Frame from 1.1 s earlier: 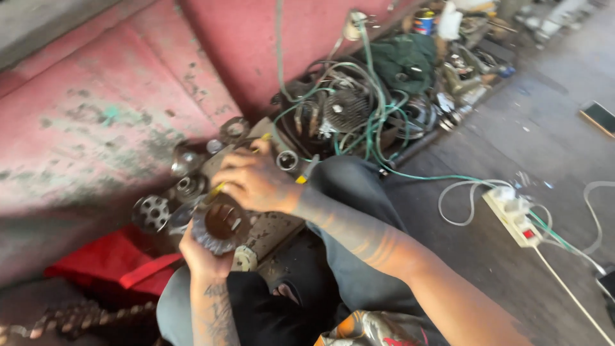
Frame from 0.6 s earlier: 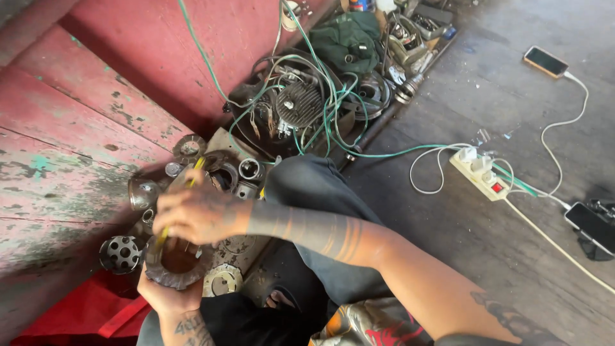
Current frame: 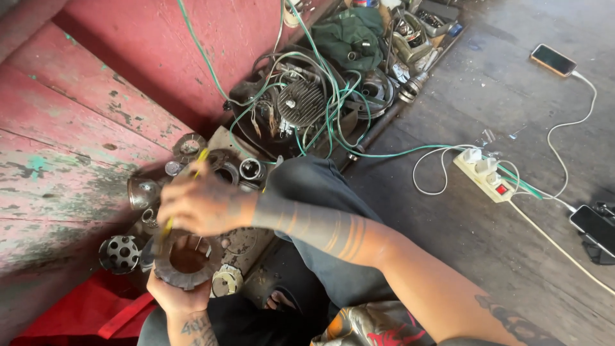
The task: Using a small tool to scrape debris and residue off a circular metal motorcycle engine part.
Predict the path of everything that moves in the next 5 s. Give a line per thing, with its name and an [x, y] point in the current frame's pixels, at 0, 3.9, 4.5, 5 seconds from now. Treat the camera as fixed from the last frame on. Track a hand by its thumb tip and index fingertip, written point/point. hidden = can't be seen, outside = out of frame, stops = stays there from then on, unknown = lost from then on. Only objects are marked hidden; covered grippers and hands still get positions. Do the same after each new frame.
circular metal clutch plate ring: [187, 257] [194, 271] [184, 262] [183, 266]
small yellow-handled brush: [185, 189] [185, 232] [176, 228] [174, 233]
left hand: [164, 253]/[179, 232] [155, 270]/[175, 246] [168, 223]/[182, 221] [161, 233]/[172, 232]

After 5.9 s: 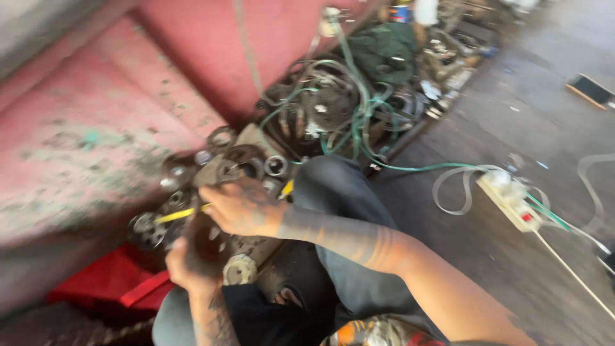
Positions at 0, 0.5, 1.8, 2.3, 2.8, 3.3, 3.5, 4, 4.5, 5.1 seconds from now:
circular metal clutch plate ring: [207, 246] [189, 238] [192, 229] [188, 235] [215, 228] [227, 231] [227, 236] [230, 238] [231, 238] [236, 236]
small yellow-handled brush: [194, 211] [214, 177] [203, 215] [204, 227] [215, 209] [226, 194] [224, 200] [230, 210] [233, 208] [230, 214]
left hand: [186, 233]/[202, 205] [152, 236]/[171, 203] [155, 236]/[180, 205] [162, 230]/[189, 226] [191, 218]/[210, 204] [199, 217]/[223, 208] [197, 218]/[222, 214] [201, 219]/[226, 219] [204, 219]/[225, 217] [211, 218]/[231, 219]
right hand: [207, 211]/[209, 201] [227, 185]/[205, 172] [211, 222]/[186, 216] [206, 229]/[190, 225] [209, 211]/[201, 210] [215, 206]/[217, 201] [212, 211]/[216, 208] [222, 217]/[224, 213] [219, 217]/[231, 210] [212, 227]/[226, 218]

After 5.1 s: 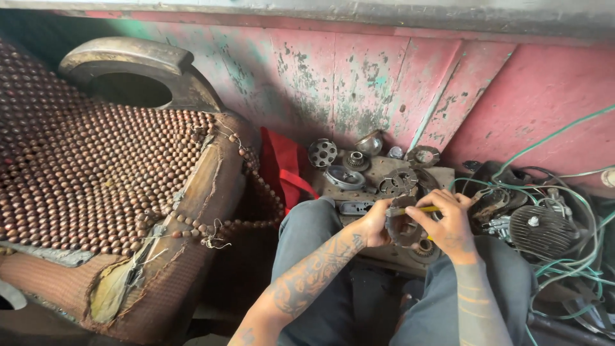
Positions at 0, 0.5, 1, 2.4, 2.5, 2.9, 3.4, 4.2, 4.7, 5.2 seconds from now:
circular metal clutch plate ring: [406, 223] [408, 225] [408, 221] [401, 221] [403, 221] [384, 219] [385, 220] [408, 212] [408, 219] [404, 216]
small yellow-handled brush: [430, 209] [442, 206] [454, 200] [449, 202] [444, 203] [434, 210] [438, 206] [447, 199] [437, 204] [426, 209]
left hand: [405, 195]/[418, 211] [410, 193]/[423, 213] [413, 192]/[429, 217] [402, 193]/[413, 213] [407, 196]/[417, 217] [401, 216]/[409, 203] [367, 195]/[380, 197] [408, 182]/[420, 206] [409, 189]/[421, 209] [403, 190]/[415, 208]
right hand: [412, 202]/[422, 207] [420, 201]/[432, 205] [426, 197]/[437, 202] [419, 199]/[432, 203] [422, 198]/[432, 203] [422, 208]/[430, 210] [420, 202]/[432, 202] [422, 194]/[435, 200] [408, 201]/[420, 206] [398, 210]/[410, 212]

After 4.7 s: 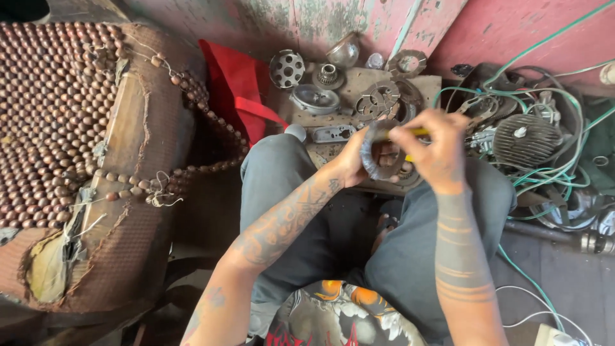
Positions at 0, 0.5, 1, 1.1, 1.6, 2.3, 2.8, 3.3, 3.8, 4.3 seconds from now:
circular metal clutch plate ring: [384, 151] [380, 147] [376, 139] [369, 132] [351, 123] [351, 123] [357, 125] stops
small yellow-handled brush: [420, 132] [406, 139] [405, 139] [399, 144] [402, 141] [427, 129] [425, 133] [418, 135] [413, 142] [420, 141]
left hand: [387, 114]/[401, 137] [380, 115]/[393, 136] [371, 109]/[391, 128] [355, 101]/[385, 119] [323, 96]/[370, 91] [319, 94]/[358, 87] [320, 94]/[359, 90] [319, 94]/[358, 92] [321, 93]/[359, 95] [324, 93]/[361, 98]
right hand: [385, 130]/[400, 135] [372, 143]/[388, 145] [372, 142]/[389, 144] [372, 143]/[389, 144] [374, 137]/[392, 140] [392, 128]/[408, 134] [393, 129]/[411, 133] [391, 134]/[408, 136] [387, 134]/[405, 140] [390, 137]/[407, 141]

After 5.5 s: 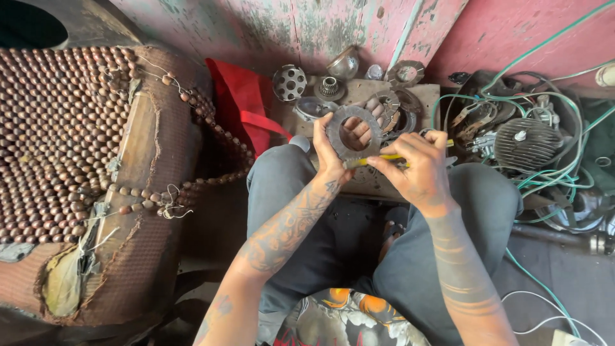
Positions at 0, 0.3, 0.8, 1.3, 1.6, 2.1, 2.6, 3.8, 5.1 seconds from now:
circular metal clutch plate ring: [354, 134] [353, 136] [354, 138] [354, 138] [358, 136] [355, 135] [354, 133] [370, 141] [389, 154]
small yellow-handled brush: [400, 155] [399, 152] [400, 151] [400, 153] [407, 148] [411, 145] [409, 143] [440, 131] [445, 137]
left hand: [324, 107]/[357, 116] [324, 107]/[356, 117] [332, 112]/[356, 124] [331, 109]/[357, 123] [334, 105]/[362, 115] [332, 108]/[357, 124] [329, 105]/[355, 119] [348, 107]/[363, 126] [390, 169]/[411, 151]
right hand: [369, 155]/[388, 155] [367, 156]/[386, 154] [367, 156]/[387, 154] [368, 158]/[387, 157] [370, 155]/[389, 155] [372, 153]/[391, 152] [370, 150]/[389, 150] [405, 128]/[422, 131] [408, 129]/[429, 133]

